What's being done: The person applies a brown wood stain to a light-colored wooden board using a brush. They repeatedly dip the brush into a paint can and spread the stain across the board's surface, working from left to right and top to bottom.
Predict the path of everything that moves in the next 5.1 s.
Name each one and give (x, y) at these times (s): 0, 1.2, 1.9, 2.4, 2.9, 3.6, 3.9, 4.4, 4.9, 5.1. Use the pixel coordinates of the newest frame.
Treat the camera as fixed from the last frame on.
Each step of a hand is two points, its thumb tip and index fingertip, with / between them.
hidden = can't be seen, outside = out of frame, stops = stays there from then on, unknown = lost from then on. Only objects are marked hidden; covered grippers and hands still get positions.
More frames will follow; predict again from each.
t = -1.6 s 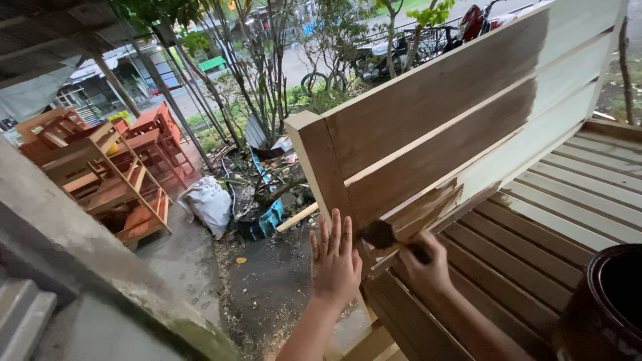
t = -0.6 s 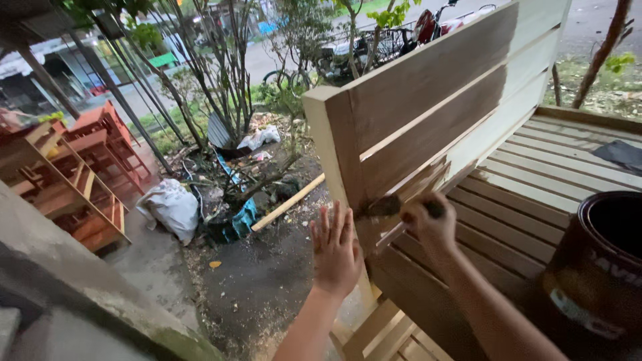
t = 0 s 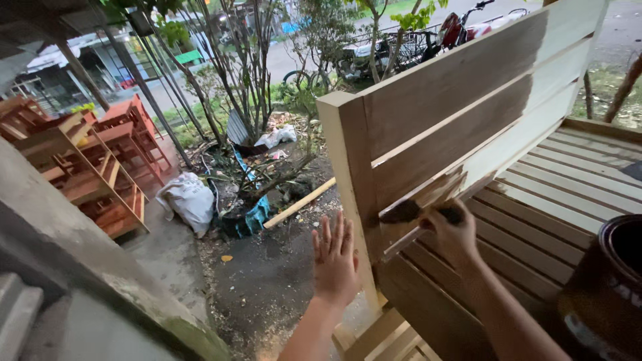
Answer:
wooden-handled paintbrush: (417, 213) (404, 246) (446, 196) (410, 227) (403, 233) (396, 235) (414, 219) (401, 224) (393, 254) (408, 224)
left hand: (354, 254)/(347, 220) (350, 228)/(335, 195) (344, 235)/(323, 205) (356, 231)/(331, 207) (352, 239)/(330, 212) (351, 233)/(329, 205) (330, 218)/(308, 189) (330, 220)/(306, 190) (341, 223)/(319, 193) (337, 224)/(315, 194)
right hand: (423, 210)/(424, 206) (420, 250)/(412, 242) (448, 203)/(452, 205) (431, 228)/(433, 229) (409, 248)/(407, 243) (416, 247)/(415, 247) (425, 232)/(427, 235) (416, 241)/(412, 236) (400, 260)/(398, 256) (434, 231)/(432, 229)

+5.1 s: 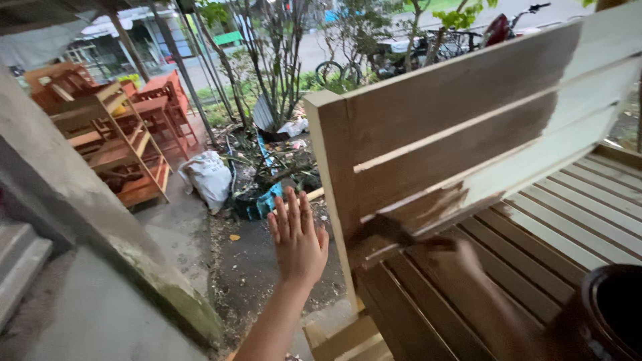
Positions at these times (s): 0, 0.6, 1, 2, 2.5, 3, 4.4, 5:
wooden-handled paintbrush: (401, 236) (393, 246) (387, 242) (390, 259) (447, 232) (388, 267) (491, 208) (436, 237)
left hand: (320, 226)/(301, 193) (317, 229)/(295, 197) (318, 226)/(298, 193) (321, 230)/(302, 196) (305, 237)/(284, 204) (322, 235)/(301, 201) (370, 227)/(363, 191) (385, 230)/(383, 194)
right hand: (426, 248)/(425, 245) (411, 265)/(414, 262) (406, 267)/(406, 264) (409, 267)/(407, 262) (460, 246)/(458, 244) (406, 276)/(406, 273) (480, 220)/(491, 218) (439, 260)/(441, 259)

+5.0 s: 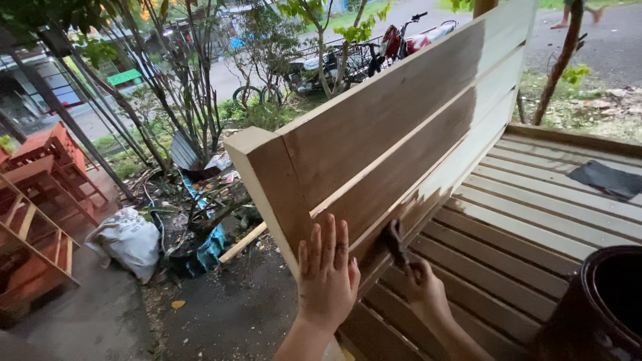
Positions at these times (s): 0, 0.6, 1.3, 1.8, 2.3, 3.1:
wooden-handled paintbrush: (398, 248) (438, 195) (401, 238) (426, 204) (399, 231) (439, 182)
left hand: (352, 262)/(340, 223) (362, 242)/(349, 206) (371, 244)/(359, 207) (369, 243)/(356, 206) (354, 258)/(342, 217) (375, 233)/(363, 195)
right hand: (408, 271)/(409, 268) (440, 204)/(440, 204) (421, 255)/(420, 253) (428, 220)/(432, 220) (403, 265)/(407, 258) (438, 191)/(444, 197)

